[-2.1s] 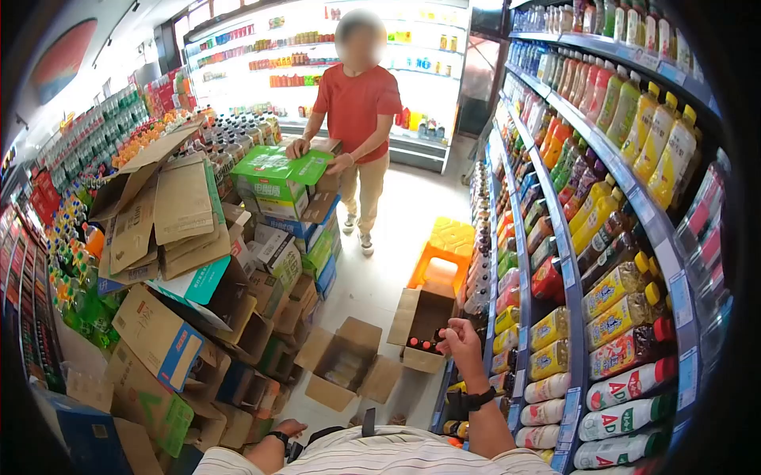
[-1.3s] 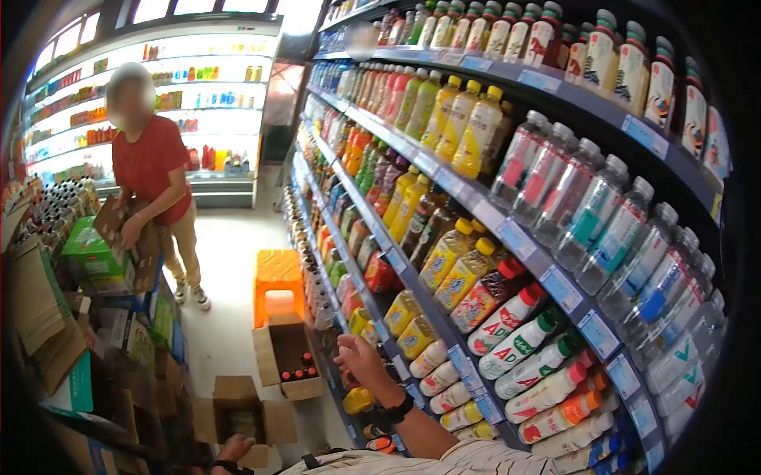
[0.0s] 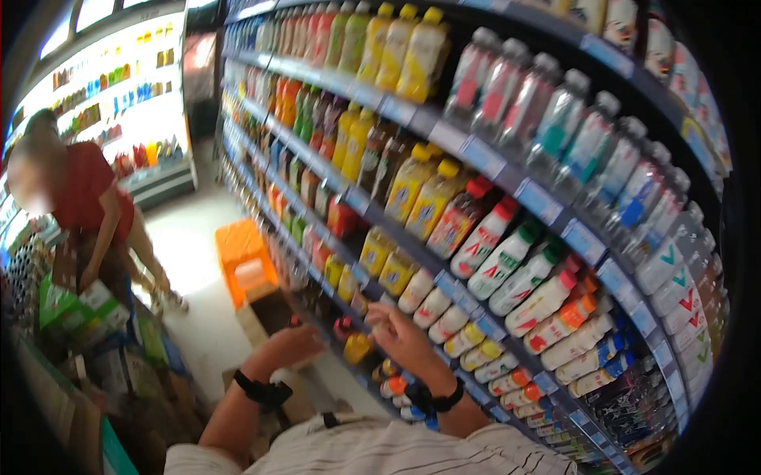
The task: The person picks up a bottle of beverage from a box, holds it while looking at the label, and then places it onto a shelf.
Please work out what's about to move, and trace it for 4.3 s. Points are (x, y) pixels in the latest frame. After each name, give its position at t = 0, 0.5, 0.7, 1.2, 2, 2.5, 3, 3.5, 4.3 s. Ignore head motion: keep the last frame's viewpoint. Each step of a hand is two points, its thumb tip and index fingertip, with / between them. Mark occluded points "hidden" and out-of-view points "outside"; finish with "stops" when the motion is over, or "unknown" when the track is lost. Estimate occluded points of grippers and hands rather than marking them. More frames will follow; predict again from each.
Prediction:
open cardboard box of yellow-capped bottles: (259, 409) (259, 409) (259, 409) (257, 409) (262, 407) (271, 414) (299, 458) outside outside
left hand: (312, 352)/(322, 341) (276, 442)/(272, 451) (269, 454)/(268, 462) (247, 436)/(242, 446) (254, 436)/(255, 444) (275, 443)/(280, 448) outside outside outside
right hand: (377, 333)/(372, 308) (334, 361)/(330, 357) (330, 379)/(327, 378) (322, 406)/(321, 407) (326, 409)/(327, 411) (324, 406)/(324, 408) (341, 424)/(341, 425) (353, 461)/(353, 460) outside/(267, 464)

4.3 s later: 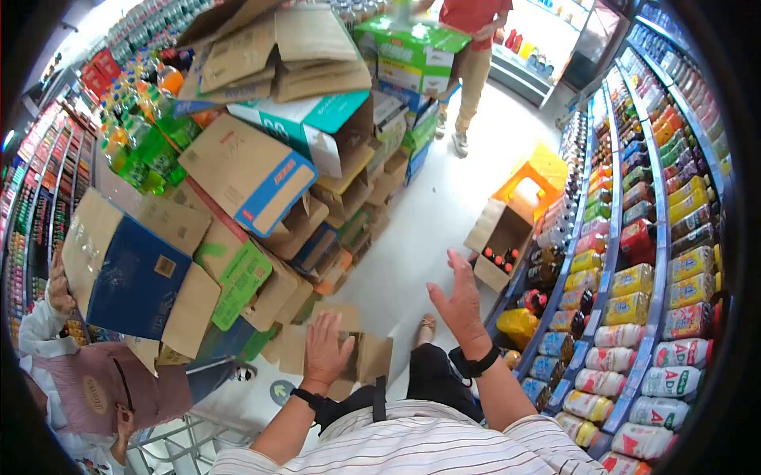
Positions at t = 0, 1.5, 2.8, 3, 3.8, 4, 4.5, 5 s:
clear drink bottle with green and white label: (402, 12) (402, 12) (394, 2) (396, 1) (419, 0) (420, 0) (406, 0) outside
left hand: (352, 342)/(337, 315) (443, 13)/(428, 8) (408, 8)/(392, 3) (411, 8)/(397, 4) outside (433, 0)/outside (421, 3)/outside (415, 6)/(402, 4)
right hand: (432, 287)/(452, 250) (563, 75)/(567, 68) (544, 90)/(542, 91) (545, 91)/(543, 92) (530, 81)/(528, 83) (528, 83)/(526, 84) (527, 90)/(525, 91) (514, 83)/(513, 84)

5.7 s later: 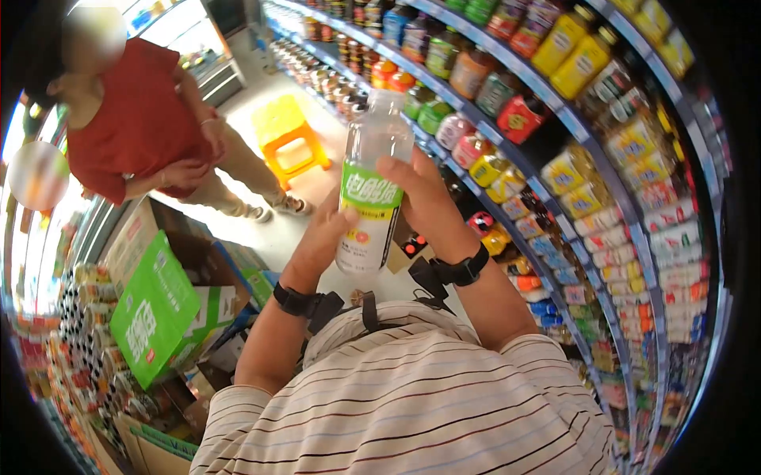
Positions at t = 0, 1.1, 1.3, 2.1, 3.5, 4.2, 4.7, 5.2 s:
clear drink bottle with green and white label: (373, 184) (575, 264) (588, 268) (583, 279) (588, 326) (605, 372) (599, 421) (595, 442)
left hand: (356, 212)/(368, 182) (541, 290)/(537, 263) (562, 309)/(564, 269) (567, 314)/(572, 261) (557, 359)/(565, 320) (424, 345)/(417, 334) (412, 323)/(408, 307) (402, 314)/(402, 300)
right hand: (384, 157)/(372, 136) (589, 273)/(594, 247) (588, 279)/(599, 247) (577, 303)/(600, 256) (585, 341)/(607, 305) (611, 388)/(618, 354) (602, 443)/(604, 416) (597, 466)/(612, 427)

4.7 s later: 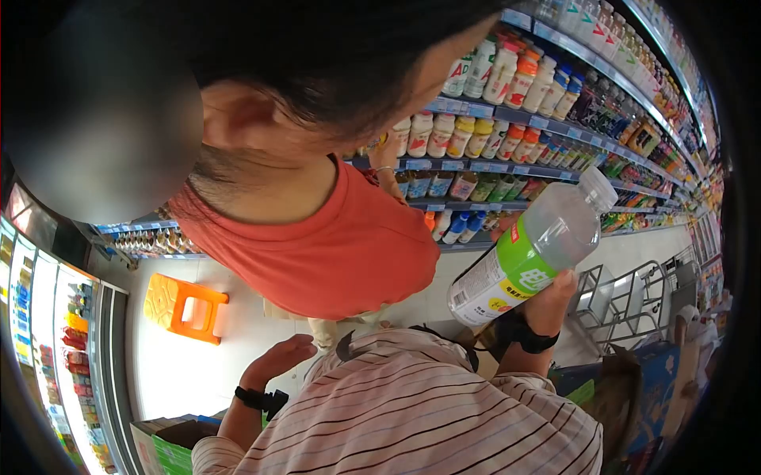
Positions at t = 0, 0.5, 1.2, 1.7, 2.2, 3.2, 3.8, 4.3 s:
clear drink bottle with green and white label: (529, 253) (525, 279) (545, 306) (551, 321) (554, 356) (328, 292) (306, 243) (294, 192)
left hand: (314, 350)/(312, 341) (304, 351)/(304, 341) (312, 359)/(311, 344) (314, 359)/(312, 345) (312, 355)/(310, 345) (334, 353)/(333, 296) (314, 301)/(309, 265) (271, 224)/(289, 215)
right hand: (555, 263)/(536, 242) (559, 293)/(531, 248) (561, 346)/(562, 265) (574, 352)/(568, 282) (558, 407)/(565, 300) (315, 325)/(318, 256) (294, 253)/(299, 213) (286, 178)/(296, 165)

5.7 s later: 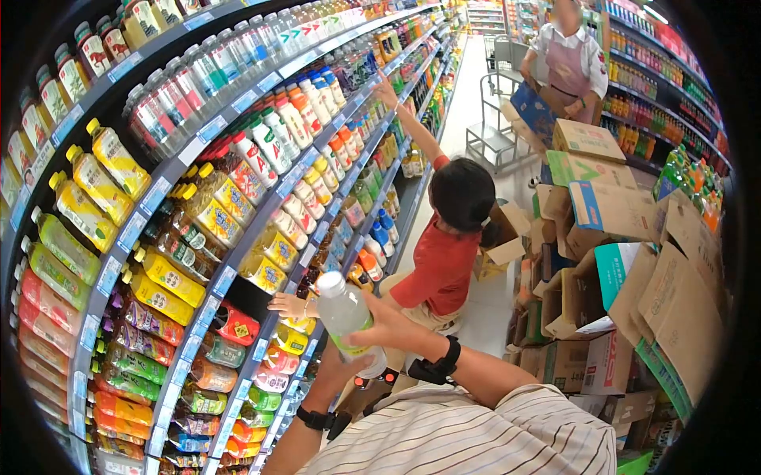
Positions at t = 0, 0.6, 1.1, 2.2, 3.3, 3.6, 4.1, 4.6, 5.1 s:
clear drink bottle with green and white label: (348, 322) (375, 304) (370, 274) (316, 301) (251, 370) (249, 377) (257, 377) (252, 385) (254, 396)
left hand: (371, 357)/(353, 327) (386, 335)/(371, 309) (375, 299)/(375, 276) (295, 313)/(332, 294) (230, 382)/(260, 366) (230, 386)/(258, 371) (239, 383)/(267, 372) (232, 389)/(266, 375) (229, 387)/(268, 382)
right hand: (347, 340)/(348, 301) (374, 303)/(369, 270) (388, 261)/(368, 255) (360, 312)/(345, 298) (276, 386)/(269, 360) (271, 391)/(266, 367) (277, 392)/(274, 370) (275, 404)/(271, 381) (251, 373)/(248, 369)

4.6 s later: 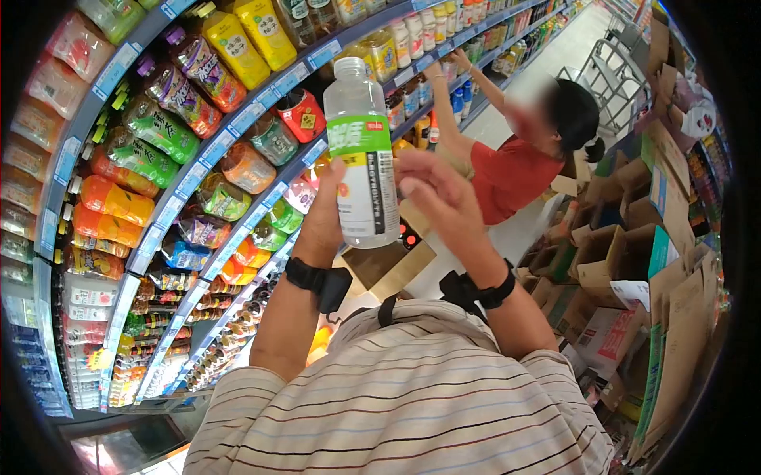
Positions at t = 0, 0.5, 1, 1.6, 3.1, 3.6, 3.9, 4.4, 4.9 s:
clear drink bottle with green and white label: (361, 157) (362, 172) (359, 169) (349, 170) (451, 131) (483, 138) (474, 118) (476, 125) (480, 125)
left hand: (334, 153)/(381, 152) (317, 155)/(393, 157) (308, 155)/(381, 155) (303, 156)/(381, 158) (417, 78)/(391, 70) (458, 75)/(440, 75) (447, 49)/(429, 50) (456, 73)/(435, 69) (481, 84)/(462, 71)
right hand: (406, 186)/(402, 155) (398, 127)/(375, 129) (362, 134)/(373, 116) (373, 124)/(370, 117) (475, 157)/(435, 113) (505, 166)/(459, 129) (505, 134)/(472, 139) (505, 141)/(478, 148) (506, 153)/(472, 149)

